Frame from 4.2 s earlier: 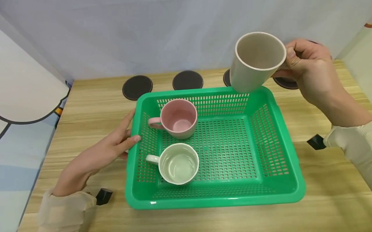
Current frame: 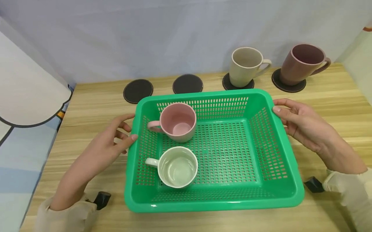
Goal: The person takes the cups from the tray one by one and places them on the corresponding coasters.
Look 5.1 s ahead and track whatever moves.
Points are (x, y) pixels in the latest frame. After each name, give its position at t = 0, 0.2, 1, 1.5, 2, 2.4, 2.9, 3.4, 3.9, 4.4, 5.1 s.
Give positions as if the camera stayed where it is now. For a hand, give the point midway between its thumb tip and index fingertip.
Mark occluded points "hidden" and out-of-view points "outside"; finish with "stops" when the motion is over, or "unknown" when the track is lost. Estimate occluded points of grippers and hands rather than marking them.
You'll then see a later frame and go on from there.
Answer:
pink mug: (178, 122) (178, 122) (178, 122) (178, 122) (178, 122) (184, 122) (187, 126) (187, 127) (185, 127) (170, 106) hidden
left hand: (137, 124) (136, 122) (162, 121) (160, 117) (160, 123) (165, 126) (168, 123) (167, 122) (165, 119) (151, 100) unknown

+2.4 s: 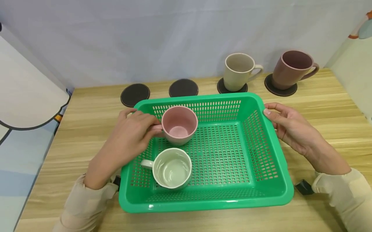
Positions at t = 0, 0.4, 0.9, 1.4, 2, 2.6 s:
pink mug: (180, 125) (183, 128) (182, 129) (181, 129) (165, 109) hidden
left hand: (160, 129) (163, 126) (163, 125) (161, 122) (146, 103) unknown

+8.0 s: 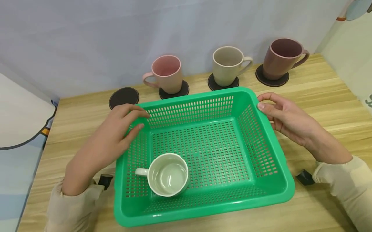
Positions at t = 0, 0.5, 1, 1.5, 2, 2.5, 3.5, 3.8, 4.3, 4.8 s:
pale green mug: (168, 175) (168, 175) (168, 175) (167, 175) (172, 174) (184, 175) (190, 176) (194, 172) (185, 159) hidden
left hand: (147, 122) (151, 143) (152, 167) (151, 176) (155, 175) (164, 170) (164, 167) (166, 165) (157, 155) unknown

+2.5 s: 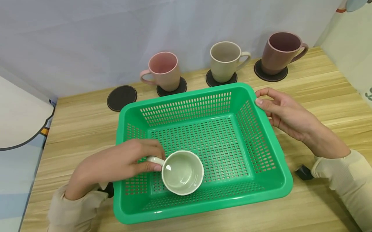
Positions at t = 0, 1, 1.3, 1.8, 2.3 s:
pale green mug: (182, 173) (189, 173) (192, 169) (183, 157) hidden
left hand: (163, 168) (162, 165) (164, 163) (155, 153) unknown

